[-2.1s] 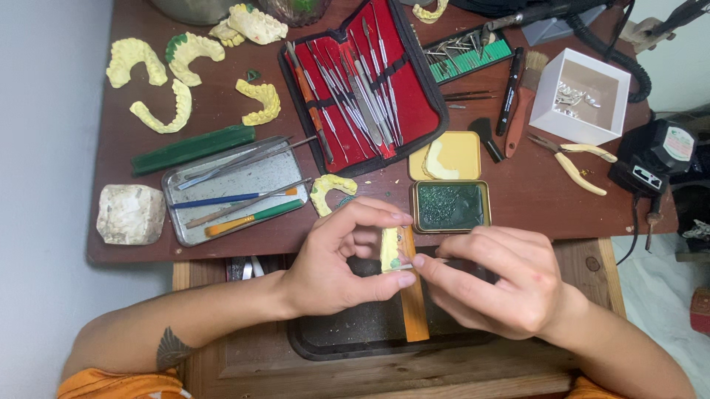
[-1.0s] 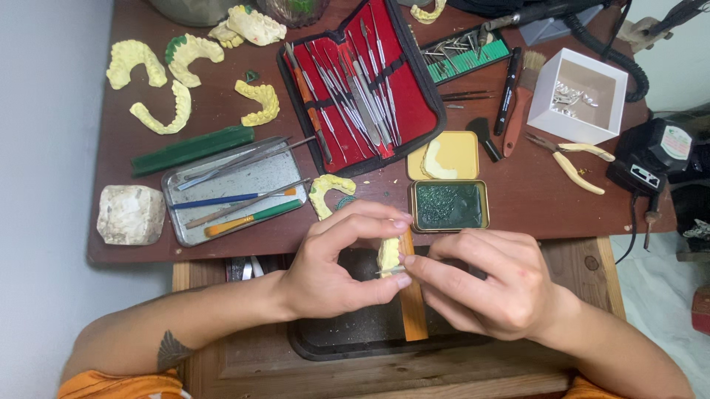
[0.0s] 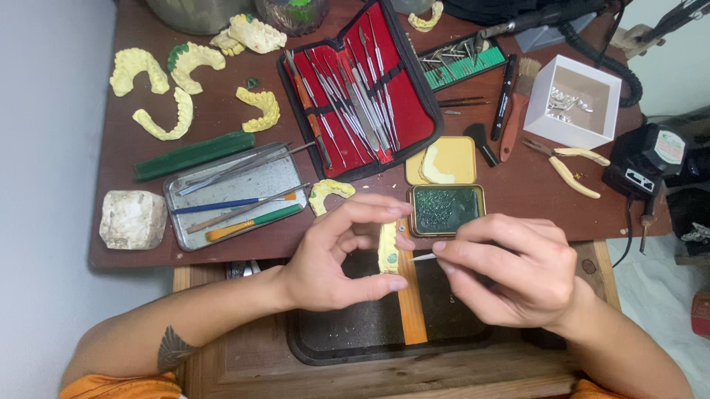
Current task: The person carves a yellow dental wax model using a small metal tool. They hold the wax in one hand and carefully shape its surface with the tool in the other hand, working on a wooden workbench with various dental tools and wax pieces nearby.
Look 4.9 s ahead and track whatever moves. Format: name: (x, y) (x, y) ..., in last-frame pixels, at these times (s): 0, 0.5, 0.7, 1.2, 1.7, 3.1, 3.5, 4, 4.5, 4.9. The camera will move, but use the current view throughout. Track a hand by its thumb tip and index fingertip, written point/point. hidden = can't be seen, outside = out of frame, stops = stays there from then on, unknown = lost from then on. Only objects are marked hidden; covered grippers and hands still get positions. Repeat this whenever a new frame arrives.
yellow dental model with two green wax teeth: (388, 248) (389, 237) (389, 233) (409, 256) (401, 267) (394, 266) (392, 264) (392, 263) (388, 259) (387, 259)
small metal needle file: (426, 257) (426, 248) (455, 227) (457, 233) (468, 240) (415, 252) (418, 254) (417, 254) (421, 260) (415, 258)
left hand: (401, 287)/(398, 218) (393, 267)/(405, 207) (386, 262)/(397, 190) (377, 294)/(383, 236) (395, 273)/(409, 236) (389, 275)/(399, 238) (388, 272)/(399, 233) (387, 266)/(408, 229) (383, 258)/(410, 215) (384, 258)/(413, 217)
right hand: (444, 258)/(440, 247) (444, 251)/(441, 240) (442, 239)/(436, 226) (438, 247)/(506, 258) (474, 264)/(466, 240) (438, 255)/(433, 241) (444, 257)/(439, 244) (439, 256)/(437, 243) (446, 263)/(441, 249) (438, 261)/(435, 246)

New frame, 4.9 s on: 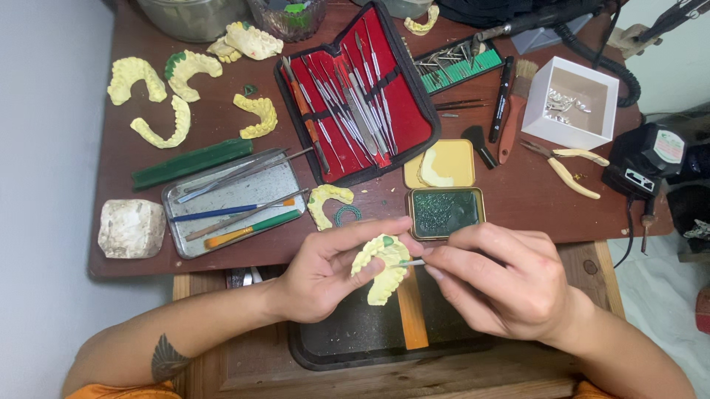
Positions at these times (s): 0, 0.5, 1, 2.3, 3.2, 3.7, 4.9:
yellow dental model with two green wax teeth: (385, 265) (382, 262) (409, 322) (407, 324) (406, 335) (406, 334) (402, 320)
small metal needle file: (414, 263) (416, 268) (373, 115) hidden (287, 128) (264, 190) (264, 190)
left hand: (382, 264)/(410, 222) (379, 262)/(404, 220) (404, 319)/(439, 291) (401, 326)/(428, 305) (400, 334)/(427, 315) (399, 334)/(426, 315) (398, 317)/(423, 294)
right hand: (436, 267)/(432, 251) (436, 271)/(434, 257) (380, 127)/(371, 105) (337, 138)/(333, 131) (321, 152)/(311, 110) (369, 116)/(352, 105) (383, 101)/(385, 74)

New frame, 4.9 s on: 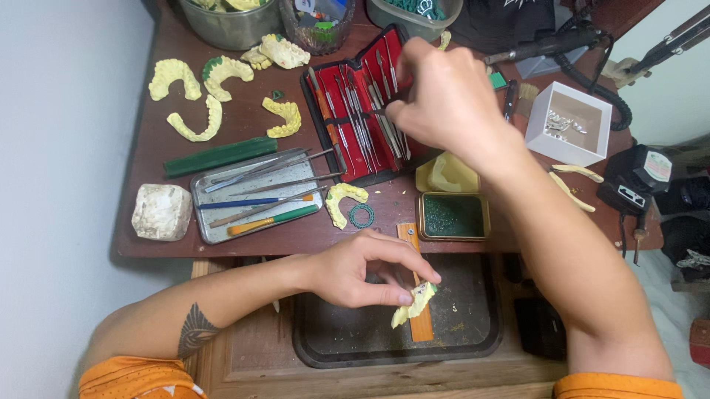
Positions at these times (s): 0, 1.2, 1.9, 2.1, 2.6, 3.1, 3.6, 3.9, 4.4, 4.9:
yellow dental model with two green wax teeth: (414, 304) (400, 263) (399, 263) (398, 265) (399, 276) stops
long double-ended steel wax carver: hidden (515, 270) (516, 276) (523, 278) (519, 301) (519, 305) (517, 309) (516, 316) (513, 324) (514, 305)
left hand: (410, 301)/(434, 280) (392, 258)/(409, 216) (386, 263)/(410, 225) (383, 262)/(409, 228) (387, 273)/(412, 241) (388, 277)/(412, 245) (389, 274)/(415, 245) (385, 276)/(413, 244) stops
right hand: (402, 106)/(406, 82) (467, 276)/(479, 249) (442, 278)/(458, 260) (448, 277)/(455, 264) (447, 294)/(454, 286) (442, 291)/(450, 287) (439, 289)/(452, 289) (436, 289)/(455, 292) (438, 295)/(450, 294) (442, 295)/(455, 295)

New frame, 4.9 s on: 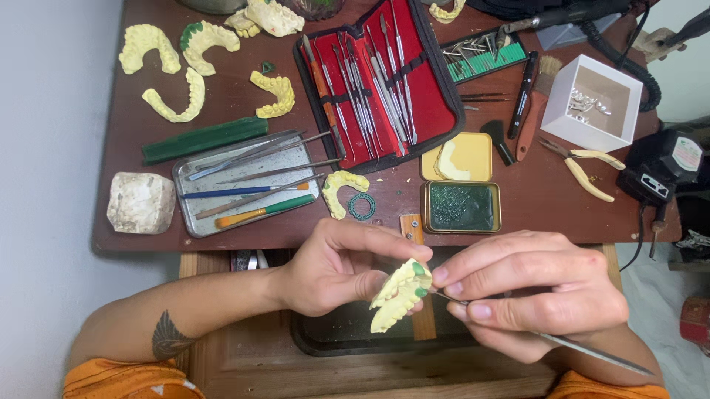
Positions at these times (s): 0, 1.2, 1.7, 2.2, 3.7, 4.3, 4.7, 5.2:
yellow dental model with two green wax teeth: (402, 293) (399, 288) (396, 286) (401, 264) (402, 270) stops
left hand: (384, 287)/(423, 255) (393, 287)/(423, 256) (392, 283)/(424, 254) (396, 264)/(422, 239) (399, 272)/(428, 251) (400, 271)/(427, 255) stops

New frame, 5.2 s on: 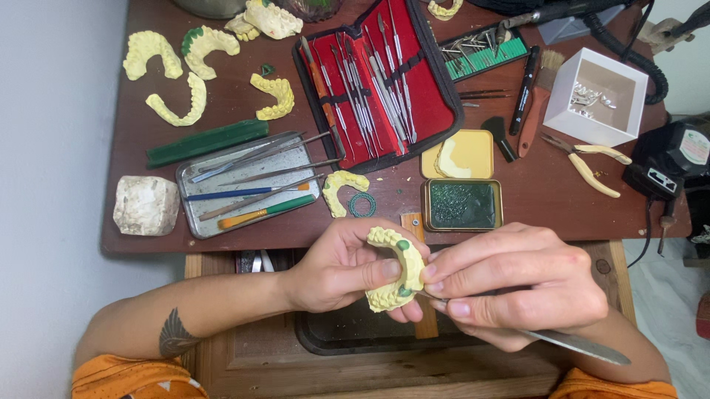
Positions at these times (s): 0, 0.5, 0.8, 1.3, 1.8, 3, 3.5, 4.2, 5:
yellow dental model with two green wax teeth: (402, 269) (382, 231) (377, 256) (381, 269) (382, 273) (384, 276) (384, 278) (383, 279) (381, 284)
long double-ended steel wax carver: (526, 330) (539, 280) (537, 310) (518, 329) (518, 330) (515, 340) (516, 344) stops
left hand: (399, 272)/(427, 257) (385, 237)/(374, 220) (389, 273)/(358, 250) (375, 297)/(367, 277) (376, 293)/(371, 281) (381, 295)/(373, 286) (381, 297)/(374, 286) (381, 302)/(370, 290) (375, 307)/(365, 295)
right hand: (448, 307)/(458, 310) (452, 266)/(473, 263) (444, 293)/(460, 288) (426, 307)/(441, 302) (421, 303)/(436, 298) (428, 306)/(441, 306) (428, 308)/(443, 308) (427, 308)/(439, 308) (429, 318)/(438, 317)

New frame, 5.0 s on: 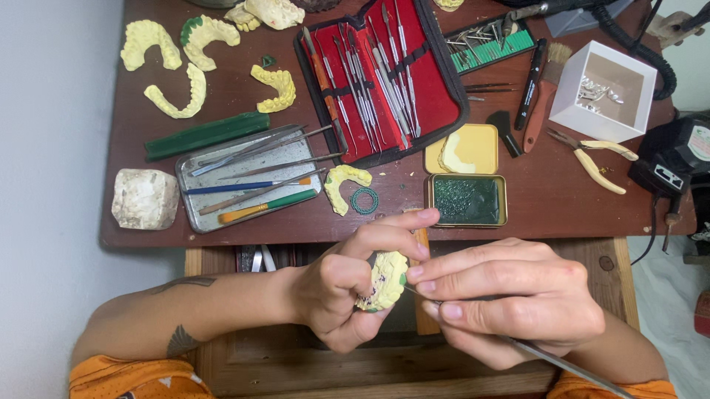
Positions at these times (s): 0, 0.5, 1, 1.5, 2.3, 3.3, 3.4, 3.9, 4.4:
yellow dental model with two green wax teeth: (385, 280) (386, 279) (387, 278) (387, 279) (385, 263) (388, 252) stops
long double-ended steel wax carver: (519, 344) (518, 350) (520, 344) (524, 348) (534, 330) (534, 335) (534, 335) (536, 336) (533, 344)
left hand: (379, 304)/(369, 292) (378, 301)/(373, 288) (380, 300)/(375, 288) (381, 302)/(376, 287) (385, 276)/(375, 258) (382, 269)/(395, 242) (382, 269)/(395, 242) (377, 274)/(393, 247) (378, 274)/(394, 247)
right hand: (434, 316)/(443, 315) (430, 312)/(445, 314) (435, 310)/(445, 313) (438, 315)/(447, 314) (439, 297)/(461, 300) (438, 293)/(458, 296) (438, 296)/(459, 296) (438, 300)/(454, 298) (438, 302)/(454, 307)

